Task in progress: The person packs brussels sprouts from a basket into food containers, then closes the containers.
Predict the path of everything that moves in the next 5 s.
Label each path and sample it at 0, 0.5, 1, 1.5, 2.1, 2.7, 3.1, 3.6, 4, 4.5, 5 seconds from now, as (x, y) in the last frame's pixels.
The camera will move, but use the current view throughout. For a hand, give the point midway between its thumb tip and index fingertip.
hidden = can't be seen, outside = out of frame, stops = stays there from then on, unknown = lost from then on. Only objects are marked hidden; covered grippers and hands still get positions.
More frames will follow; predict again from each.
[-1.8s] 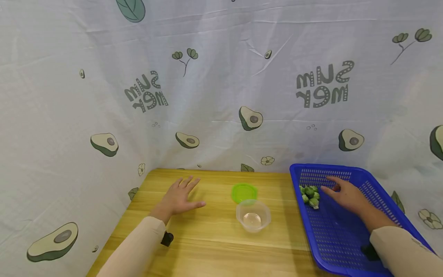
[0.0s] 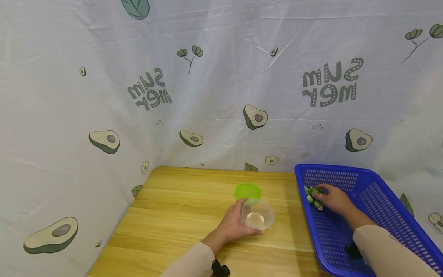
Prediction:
small green brussels sprout: (316, 191) (316, 188) (319, 178) (310, 169) (280, 164) (253, 180) (250, 185) (250, 203) (256, 220) (251, 221) (252, 222)
right hand: (326, 193) (328, 189) (332, 178) (323, 169) (289, 165) (262, 181) (258, 187) (259, 205) (259, 206) (260, 197) (287, 176)

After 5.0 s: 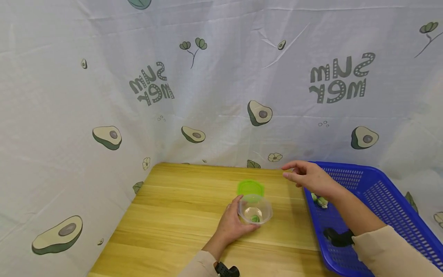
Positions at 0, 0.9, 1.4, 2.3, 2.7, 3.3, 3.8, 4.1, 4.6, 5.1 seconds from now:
large green brussels sprout: (323, 202) (323, 202) (323, 201) (323, 201) (323, 199) (324, 188) (320, 178) (310, 175) (289, 180) (264, 192)
right hand: (291, 173) (334, 190) (334, 200) (332, 202) (333, 199) (332, 188) (328, 178) (317, 175) (296, 181) (271, 193)

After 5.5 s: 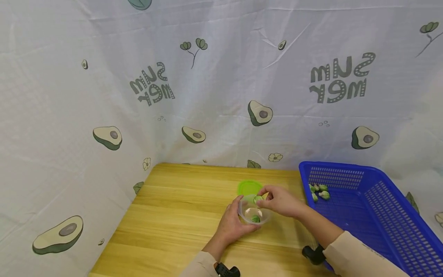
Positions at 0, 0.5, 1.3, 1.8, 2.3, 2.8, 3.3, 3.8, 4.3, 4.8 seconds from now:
large green brussels sprout: (258, 200) (260, 211) stops
pale-stemmed brussels sprout: (324, 195) (324, 195) (324, 195) (324, 195) (324, 195) (324, 195) (325, 194) (326, 184) (315, 171) (294, 173)
right hand: (265, 204) (268, 211) (277, 186) (322, 170) (340, 190) unknown

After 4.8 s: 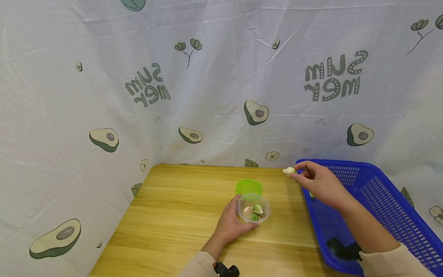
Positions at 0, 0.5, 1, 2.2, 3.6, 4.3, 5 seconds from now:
pale-stemmed brussels sprout: (290, 171) (269, 185) (257, 199) (246, 208) stops
right hand: (300, 174) (279, 187) (267, 202) (264, 209) (337, 170) (327, 188) (323, 198)

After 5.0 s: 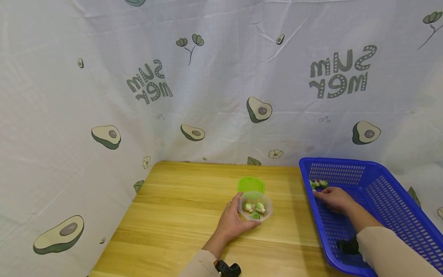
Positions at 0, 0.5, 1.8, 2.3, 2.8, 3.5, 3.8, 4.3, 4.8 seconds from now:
light green brussels sprout: (315, 192) (315, 192) (315, 174) (307, 166) (284, 177) (254, 199) (250, 207) (249, 208) (248, 213)
right hand: (327, 198) (327, 198) (327, 177) (317, 168) (293, 178) (264, 201) (260, 210) stops

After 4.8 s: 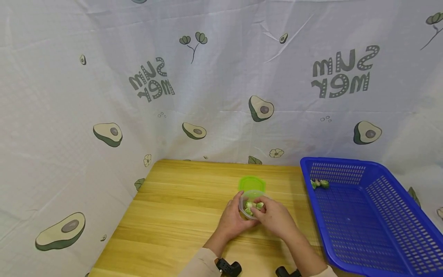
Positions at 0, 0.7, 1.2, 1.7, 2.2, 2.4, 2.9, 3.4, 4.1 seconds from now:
right hand: (261, 208) (290, 184) (330, 167) (339, 177) (340, 187) (340, 186) (338, 185) (339, 186) (339, 178)

